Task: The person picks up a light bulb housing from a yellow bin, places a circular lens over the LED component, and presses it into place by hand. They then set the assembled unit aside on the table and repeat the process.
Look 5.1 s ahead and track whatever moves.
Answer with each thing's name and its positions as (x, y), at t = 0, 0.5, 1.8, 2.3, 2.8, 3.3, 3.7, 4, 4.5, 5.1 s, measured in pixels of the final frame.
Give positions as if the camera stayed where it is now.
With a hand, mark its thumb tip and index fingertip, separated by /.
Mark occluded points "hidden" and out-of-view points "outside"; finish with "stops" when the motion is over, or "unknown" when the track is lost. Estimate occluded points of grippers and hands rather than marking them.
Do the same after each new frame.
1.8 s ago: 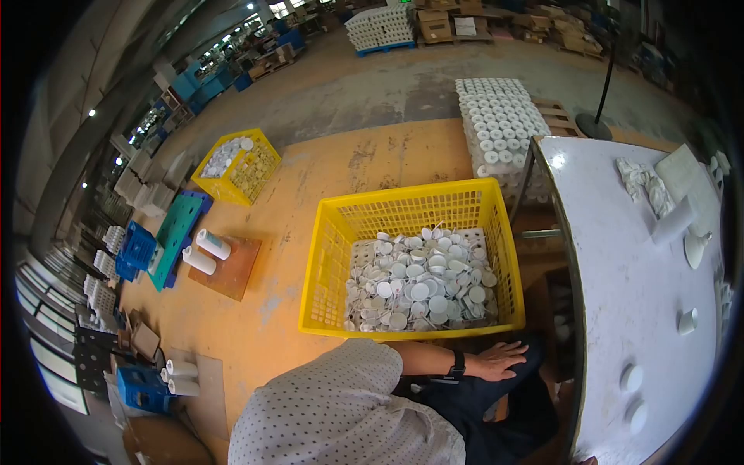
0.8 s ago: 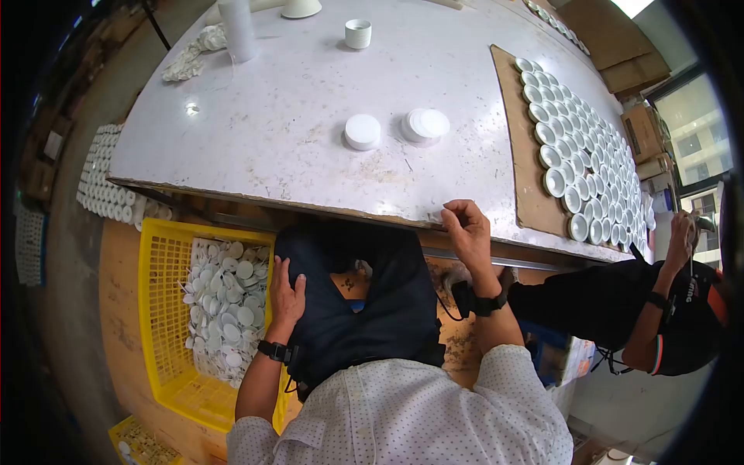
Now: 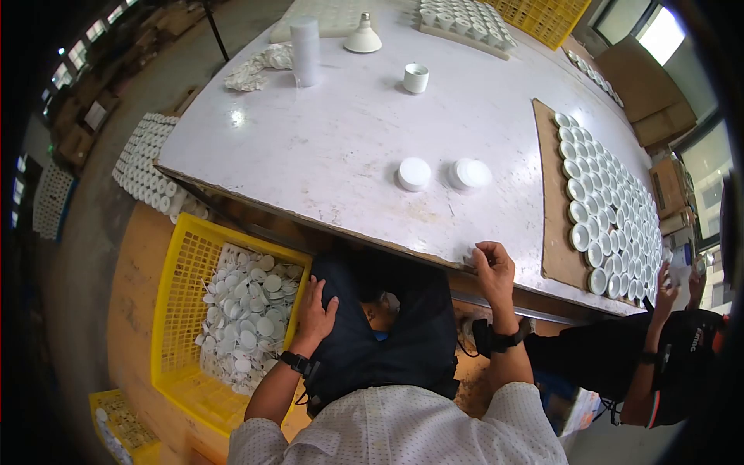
white round LED bulb housing: hidden (541, 223) (399, 316) (380, 322) (381, 310) (394, 291) (393, 295) (391, 298) (377, 301) (247, 334)
frosted white lens disc: hidden hidden (473, 174) (470, 172) (483, 204) (416, 288) (393, 299) (389, 302) (374, 303) (246, 334)
left hand: (334, 300)/(321, 279) (333, 299)/(321, 280) (396, 340)/(393, 293) (380, 343)/(373, 306) (387, 332)/(373, 296) (401, 316)/(388, 273) (396, 304)/(384, 279) (391, 302)/(381, 280) (374, 303)/(366, 284) (237, 332)/(231, 331)
right hand: (475, 250)/(477, 249) (491, 261)/(494, 255) (428, 335)/(408, 279) (484, 169)/(488, 177) (494, 204)/(491, 208) (423, 282)/(421, 282) (398, 297)/(402, 284) (392, 298)/(401, 288) (388, 301)/(399, 300) (462, 262)/(462, 263)

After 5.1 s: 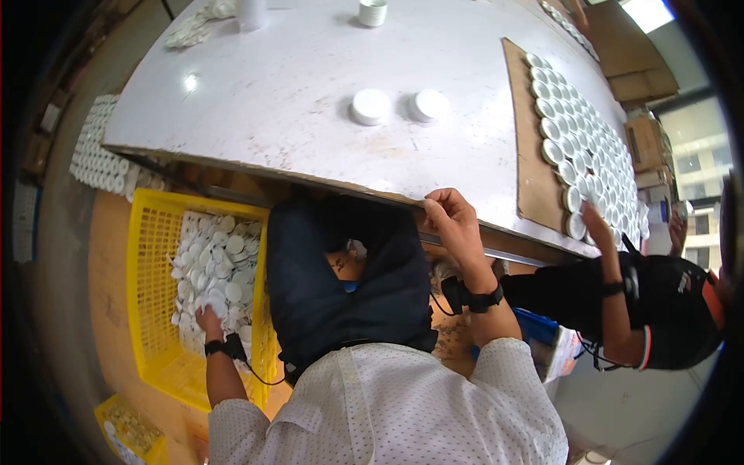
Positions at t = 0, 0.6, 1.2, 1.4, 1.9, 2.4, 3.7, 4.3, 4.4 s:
white round LED bulb housing: hidden (514, 149) (384, 266) (357, 266) (337, 274) (337, 267) (353, 244) stops
frosted white lens disc: hidden hidden hidden (431, 101) (431, 102) (455, 116) (351, 247) (351, 248) (346, 244)
left hand: (206, 304)/(201, 304) (230, 286)/(224, 277) (376, 281)/(374, 234) (357, 289)/(348, 238) (341, 297)/(333, 254) (345, 292)/(332, 250) (342, 231)/(349, 219) (351, 240)/(350, 226) (355, 245)/(347, 223)
right hand: (427, 201)/(427, 202) (502, 149)/(532, 138) (390, 280)/(371, 234) (396, 285)/(366, 220) (440, 99)/(449, 113) (465, 122)/(456, 124) (374, 263)/(364, 247) stops

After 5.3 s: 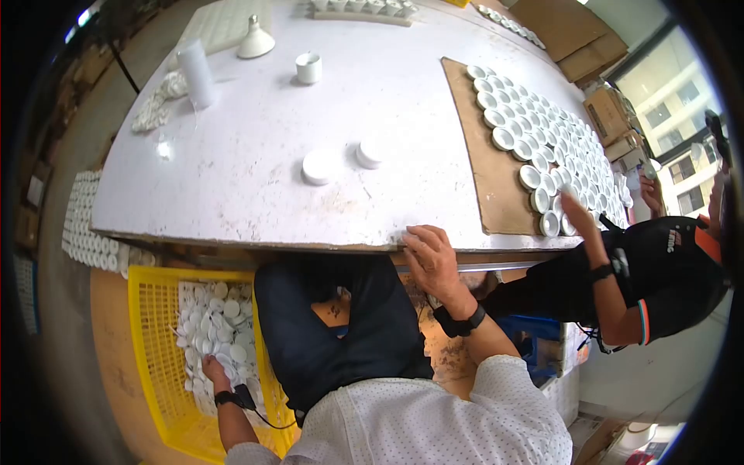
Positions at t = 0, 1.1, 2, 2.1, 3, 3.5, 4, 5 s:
white round LED bulb housing: hidden (484, 185) (314, 331) (314, 330) (324, 298) (329, 304) (330, 306) (234, 312)
frosted white lens disc: hidden (375, 146) (377, 146) (377, 146) (368, 244) (329, 301) (329, 305) (234, 312)
left hand: (211, 354)/(206, 351) (303, 319)/(300, 308) (327, 346)/(302, 313) (326, 345)/(302, 313) (339, 319)/(313, 282) (332, 307)/(321, 283) (319, 301)/(322, 284) (239, 312)/(231, 305)
right hand: (410, 251)/(408, 237) (471, 197)/(496, 166) (381, 142)/(395, 152) (381, 142)/(394, 152) (382, 250)/(371, 243) (359, 312)/(335, 303) (354, 314)/(335, 306) (391, 270)/(383, 255)

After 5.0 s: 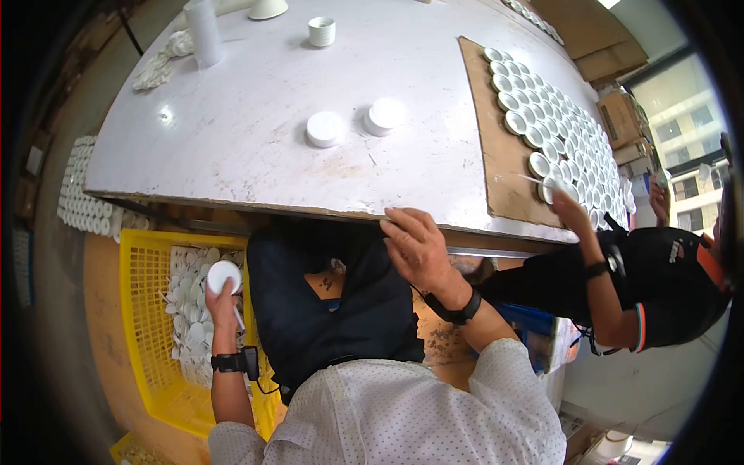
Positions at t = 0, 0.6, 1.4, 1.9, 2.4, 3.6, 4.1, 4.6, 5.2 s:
white round LED bulb housing: (224, 278) (204, 335) hidden hidden hidden hidden hidden hidden hidden
white round LED bulb housing: hidden (456, 128) (328, 267) (299, 286) (307, 285) (328, 264) stops
frosted white lens disc: (224, 278) (204, 335) hidden hidden hidden hidden hidden hidden hidden
frosted white lens disc: hidden hidden (386, 112) (388, 112) (409, 115) (319, 273) (309, 279) stops
left hand: (229, 278)/(221, 271) (210, 337)/(203, 336) (337, 285)/(319, 238) (311, 308)/(293, 270) (317, 307)/(302, 269) (329, 282)/(315, 247) (319, 275)/(313, 250) stops
right hand: (391, 242)/(384, 225) (451, 150)/(477, 128) (339, 301)/(321, 237) (387, 115)/(401, 111) (420, 115)/(413, 119) (357, 279)/(331, 268) (345, 288)/(323, 270) (336, 290)/(321, 271) (337, 289)/(323, 273)

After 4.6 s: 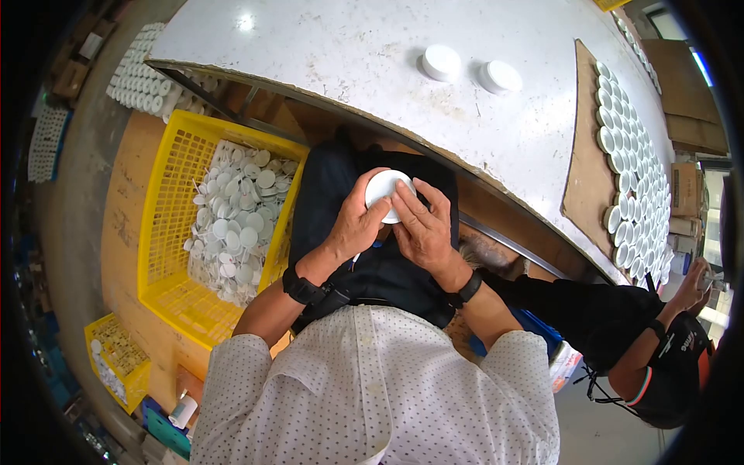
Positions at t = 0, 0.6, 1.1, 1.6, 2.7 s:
white round LED bulb housing: (389, 195) (391, 199) (292, 178) (222, 220) hidden
white round LED bulb housing: hidden hidden (588, 156) (585, 164) (359, 203)
frosted white lens disc: (389, 194) (390, 198) (293, 177) (222, 221) hidden
left hand: (385, 199)/(387, 174) (386, 203)/(386, 176) (296, 181)/(282, 164) (229, 221)/(220, 216) (370, 231)/(366, 180)
right hand: (397, 224)/(395, 197) (398, 223)/(394, 200) (512, 174)/(528, 152) (569, 161)/(596, 157) (511, 81)/(526, 82)

